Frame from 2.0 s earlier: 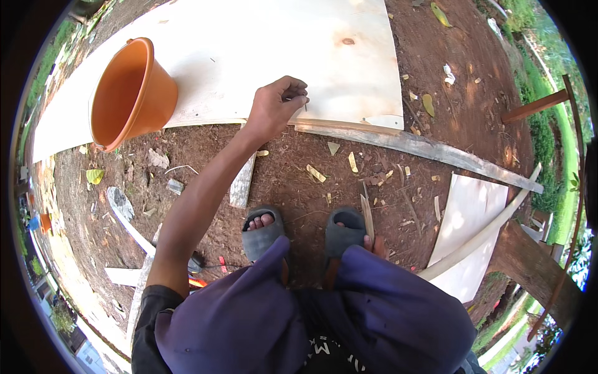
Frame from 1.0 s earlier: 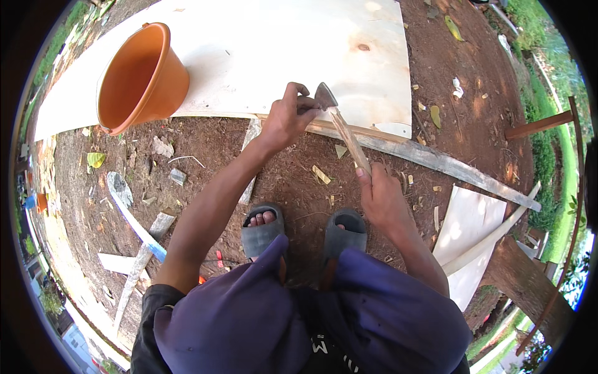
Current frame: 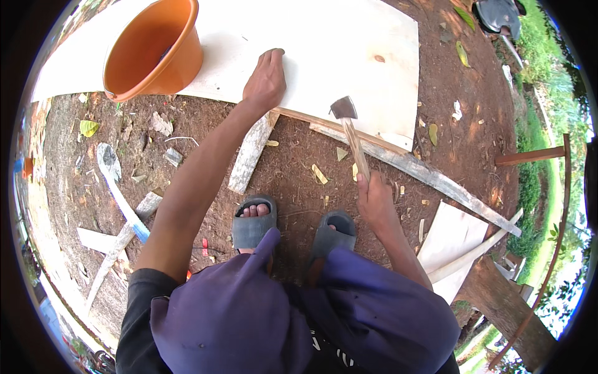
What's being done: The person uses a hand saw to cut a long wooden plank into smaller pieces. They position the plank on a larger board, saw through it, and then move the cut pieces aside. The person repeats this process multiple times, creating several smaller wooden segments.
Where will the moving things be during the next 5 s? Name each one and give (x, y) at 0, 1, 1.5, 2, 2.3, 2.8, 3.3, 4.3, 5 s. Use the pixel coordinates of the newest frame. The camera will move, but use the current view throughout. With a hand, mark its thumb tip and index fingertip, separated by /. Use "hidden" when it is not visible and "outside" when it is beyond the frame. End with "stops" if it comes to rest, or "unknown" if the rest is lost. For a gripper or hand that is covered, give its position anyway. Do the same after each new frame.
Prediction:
wooden-handled hammer: (352, 137) (537, 155) (560, 198) (577, 158) (371, 199) (378, 209) (375, 190) stops
orange bucket of nails: (153, 50) (153, 50) (153, 50) (153, 50) (153, 50) (149, 52) (251, 65) (415, 240) hidden
left hand: (278, 70)/(281, 58) (273, 68)/(279, 54) (269, 71)/(274, 56) (269, 68)/(272, 54) (275, 65)/(270, 51) (123, 82)/(156, 84) (209, 131)/(213, 112) (286, 183)/(285, 186) (238, 208)/(227, 204)
right hand: (359, 176)/(368, 183) (463, 158)/(437, 140) (531, 197)/(491, 157) (580, 160)/(536, 134) (361, 225)/(361, 229) (375, 239)/(381, 238) (365, 217)/(378, 202) (348, 209)/(348, 201) (347, 185)/(357, 176)

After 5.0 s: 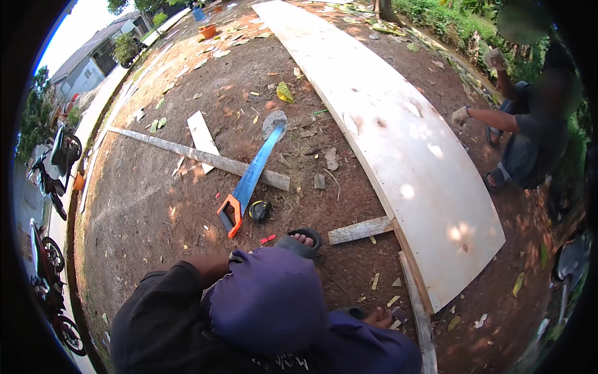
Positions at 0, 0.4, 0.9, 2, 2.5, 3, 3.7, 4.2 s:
left hand: (309, 250)/(306, 241) (287, 238)/(289, 234) (314, 208)/(316, 209) (319, 208)/(323, 210) (323, 228)/(327, 225) (307, 256)/(312, 244) (260, 199)/(261, 209) (143, 264)/(149, 274)
right hand: (380, 309)/(390, 311) (385, 307)/(394, 308) (442, 308)/(456, 318) (454, 307)/(451, 317) (456, 304)/(458, 312) (397, 225)/(413, 203) (343, 231)/(354, 234) (238, 177)/(270, 185)

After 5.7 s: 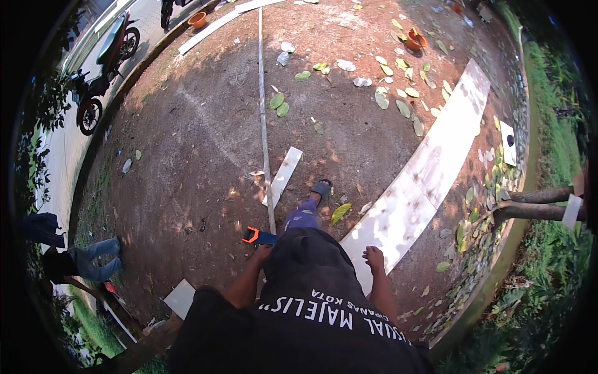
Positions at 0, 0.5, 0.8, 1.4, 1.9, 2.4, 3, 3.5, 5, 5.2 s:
left hand: (275, 248)/(273, 250) (297, 124)/(297, 129) (344, 121)/(342, 125) (383, 103)/(376, 105) (433, 88)/(428, 88) (464, 122)/(460, 122) (445, 125)/(443, 125) (457, 138)/(454, 139) (356, 214)/(356, 210) (341, 252)/(338, 250)
right hand: (367, 246)/(365, 247) (390, 225)/(386, 227) (374, 226)/(370, 230) (443, 188)/(436, 188) (394, 160)/(383, 157) (395, 128)/(386, 123) (403, 145)/(396, 143) (370, 93)/(366, 91) (278, 137)/(274, 136) (253, 159)/(251, 158)

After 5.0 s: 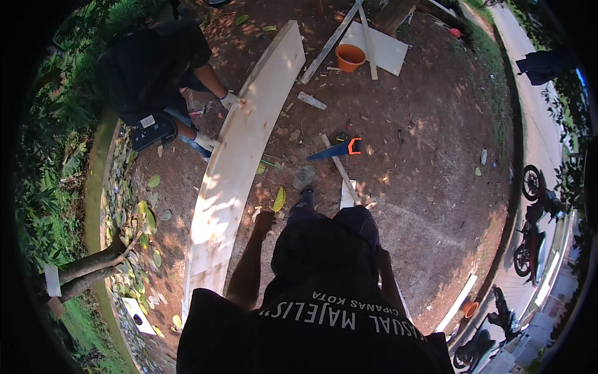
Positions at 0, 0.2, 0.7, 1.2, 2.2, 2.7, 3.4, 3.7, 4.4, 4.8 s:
blue hand saw with orange handle: (337, 150) (337, 150) (337, 150) (337, 150) (337, 150) (342, 150) (357, 140) (380, 116) (480, 121) (475, 108)
long weathered wooden plank: (355, 196) (355, 196) (355, 196) (355, 196) (345, 189) (348, 192) (364, 194) (390, 192) (450, 195) (464, 196)
black and yellow tape measure: (340, 138) (340, 138) (340, 138) (340, 138) (354, 67) (333, 82) (333, 82) (333, 82) (333, 82) hidden
left hand: (273, 210)/(275, 214) (278, 172)/(280, 171) (337, 237)/(342, 242) (384, 189)/(378, 194) (357, 194)/(340, 199) (355, 196)/(346, 199) (365, 186)/(359, 190) (388, 178)/(382, 181) (447, 174)/(439, 175) (458, 175)/(452, 181)
right hand: (372, 252)/(375, 250) (390, 226)/(391, 225) (424, 166)/(428, 168) (363, 143)/(354, 133) (355, 74)/(357, 76) (362, 149)/(356, 141) (376, 135)/(378, 134) (407, 109)/(409, 110) (485, 127)/(486, 126) (473, 108)/(475, 110)

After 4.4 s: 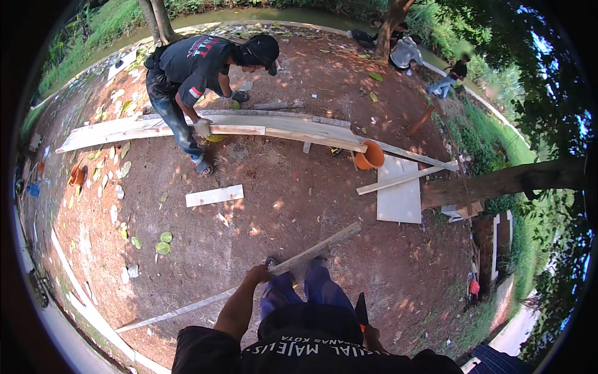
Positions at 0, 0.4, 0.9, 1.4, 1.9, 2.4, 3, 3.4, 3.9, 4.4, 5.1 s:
blue hand saw with orange handle: (362, 311) (374, 295) (380, 287) (370, 275) (368, 275) (366, 274) (353, 275) (369, 298) (380, 293) (378, 267) (392, 250)
long weathered wooden plank: (245, 285) (246, 303) (253, 320) (238, 316) (222, 316) (227, 314) (238, 324) (237, 334) (236, 330) (239, 329) (243, 300)
left hand: (272, 281)/(269, 274) (274, 295)/(266, 290) (275, 311)/(271, 307) (288, 297)/(283, 295) (286, 292)/(283, 288) (286, 293)/(283, 289) (289, 310)/(281, 304) (287, 321)/(281, 315) (289, 315)/(282, 310) (291, 313)/(281, 310) (308, 273)/(294, 276)
right hand: (364, 329)/(367, 333) (377, 302)/(379, 308) (381, 282)/(382, 288) (373, 281)/(378, 278) (361, 258)/(360, 259) (385, 257)/(379, 255) (386, 261)/(384, 257) (385, 271)/(385, 272) (410, 263)/(401, 266) (394, 248)/(396, 250) (392, 223)/(396, 228)

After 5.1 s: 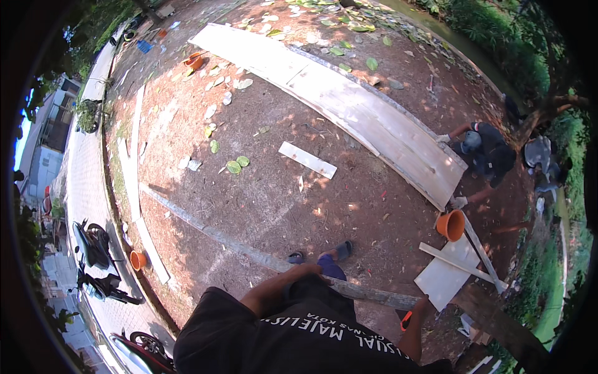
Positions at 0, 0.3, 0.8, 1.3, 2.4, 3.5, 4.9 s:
blue hand saw with orange handle: (405, 317) (409, 305) (380, 305) (390, 281) hidden hidden (375, 224)
long weathered wooden plank: (266, 261) (270, 242) (269, 196) (292, 187) (313, 137) (313, 137) (353, 142)
left hand: (333, 282)/(321, 274) (341, 271)/(328, 263) (326, 237)/(314, 229) (339, 220)/(325, 216) (291, 233)/(277, 230) (329, 178)/(327, 172) (376, 153)/(369, 145)
right hand: (425, 296)/(424, 301) (431, 286)/(429, 293) (416, 291)/(410, 300) (409, 305)/(399, 303) (325, 297)/(320, 305) (395, 291)/(398, 299) (383, 245)/(386, 245)

